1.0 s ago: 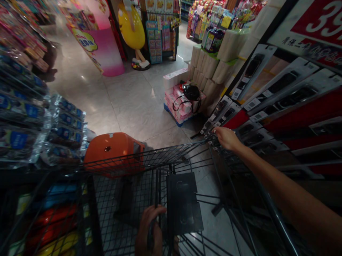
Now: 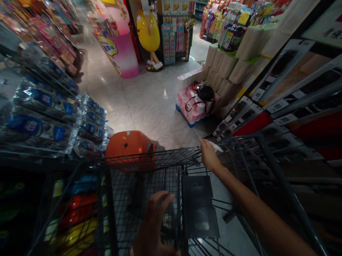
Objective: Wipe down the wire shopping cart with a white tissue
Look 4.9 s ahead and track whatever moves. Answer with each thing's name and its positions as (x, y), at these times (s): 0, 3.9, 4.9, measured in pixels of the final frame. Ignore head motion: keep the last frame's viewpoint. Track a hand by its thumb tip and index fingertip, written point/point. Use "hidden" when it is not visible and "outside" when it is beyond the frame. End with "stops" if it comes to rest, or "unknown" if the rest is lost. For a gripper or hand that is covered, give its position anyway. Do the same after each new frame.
white tissue: (214, 147) (185, 159) (176, 172)
wire shopping cart: (182, 205) (181, 198) (185, 201)
left hand: (179, 253)/(170, 200) (188, 149)/(190, 146) (179, 222)/(180, 201)
right hand: (204, 151)/(197, 139) (184, 159)/(183, 159) (179, 173)/(176, 169)

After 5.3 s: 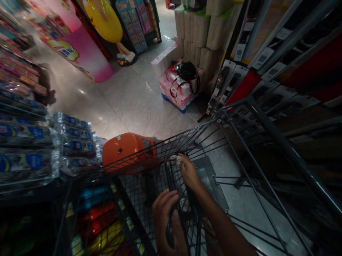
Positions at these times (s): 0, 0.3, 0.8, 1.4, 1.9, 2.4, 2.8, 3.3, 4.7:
white tissue: (176, 159) (174, 154) (173, 155) (181, 155) (168, 172) (175, 170) (185, 176) (170, 183) (177, 178)
left hand: (174, 215)/(178, 199) (174, 213)/(179, 200) (173, 211)/(179, 200) (173, 209)/(178, 199) (175, 216)/(171, 196) (170, 227)/(173, 195) (161, 178)/(156, 164) (176, 149)/(179, 150) (173, 151)/(177, 148)
right hand: (180, 161)/(174, 158) (184, 164)/(177, 147) (180, 162)/(171, 157) (182, 167)/(175, 158) (171, 183)/(165, 181) (179, 176)/(176, 177) (189, 177)/(186, 173) (167, 185)/(167, 192) (176, 179)/(168, 174)

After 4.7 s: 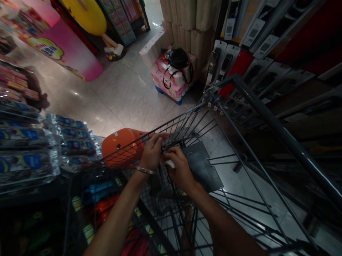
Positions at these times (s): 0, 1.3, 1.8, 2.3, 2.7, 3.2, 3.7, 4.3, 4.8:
white tissue: (169, 164) (187, 163) (176, 158) (179, 148) (181, 165) (174, 170) (178, 167) (184, 175) (177, 174)
wire shopping cart: (173, 181) (175, 182) (175, 177) (176, 176) (173, 179) (174, 177) (176, 174) (176, 173) (176, 169)
left hand: (163, 138)/(168, 136) (150, 173)/(151, 156) (167, 190)/(171, 183) (168, 187)/(171, 180) (168, 187)/(171, 181) (168, 185)/(170, 181) (168, 182)/(170, 179) (168, 180)/(171, 175) (168, 175)/(169, 172)
right hand: (169, 165)/(160, 161) (186, 168)/(185, 158) (177, 163)/(172, 160) (184, 154)/(179, 153) (183, 169)/(180, 172) (172, 175)/(170, 178) (182, 166)/(178, 167) (184, 179)/(179, 180) (180, 180)/(176, 178)

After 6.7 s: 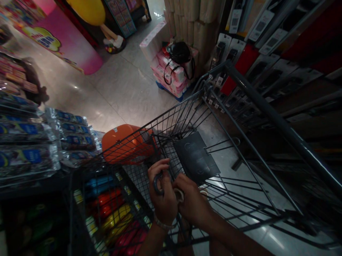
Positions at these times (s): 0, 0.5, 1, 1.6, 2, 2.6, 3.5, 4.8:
white tissue: (178, 195) (184, 176) (185, 171) (188, 174) (184, 186) (185, 194) (187, 184) (189, 211)
wire shopping cart: (172, 169) (173, 168) (172, 168) (170, 171) (168, 174) (176, 173) (183, 177) (185, 178)
left hand: (165, 172)/(169, 169) (167, 171)/(171, 168) (168, 170)/(171, 167) (168, 170)/(172, 167) (167, 171)/(171, 166) (165, 169)/(168, 164) (186, 213)/(192, 221) (188, 213)/(194, 218)
right hand: (176, 198)/(173, 197) (182, 184)/(182, 180) (190, 172)/(185, 169) (188, 175)/(183, 177) (182, 194)/(176, 191) (186, 196)/(177, 193) (191, 191)/(183, 183) (189, 212)/(185, 208)

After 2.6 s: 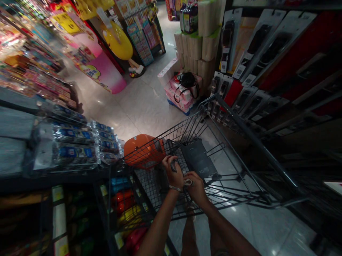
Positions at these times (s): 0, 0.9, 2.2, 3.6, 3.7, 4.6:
white tissue: (188, 182) (190, 178) (190, 192) (197, 188) (196, 189) (190, 195)
left hand: (175, 162)/(177, 159) (187, 189)/(191, 196) (188, 189)/(193, 195) (188, 189)/(191, 188) (188, 189)/(190, 188) (181, 181)/(186, 188)
right hand: (188, 184)/(182, 181) (192, 183)/(187, 178) (189, 192)/(187, 191) (199, 191)/(199, 190) (198, 192)/(198, 192) (193, 201)/(191, 199)

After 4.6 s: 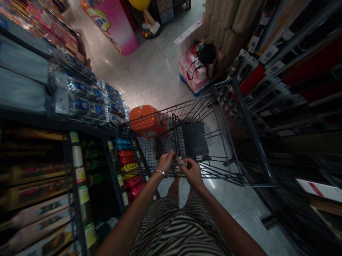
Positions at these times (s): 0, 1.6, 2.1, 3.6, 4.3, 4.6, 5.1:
white tissue: (180, 161) (179, 170) (213, 174) (205, 175) (163, 175) (156, 174) (165, 176)
wire shopping cart: (180, 142) (179, 141) (181, 141) (176, 147) (171, 147) (168, 147) (168, 145)
left hand: (175, 149)/(177, 156) (178, 143)/(184, 142) (171, 176)/(175, 173) (157, 180)/(156, 173) stops
right hand: (181, 165)/(180, 164) (182, 174)/(177, 171) (218, 179)/(211, 174) (205, 174)/(205, 179) (158, 177)/(161, 172) (155, 178)/(157, 177) (168, 178)/(166, 178)

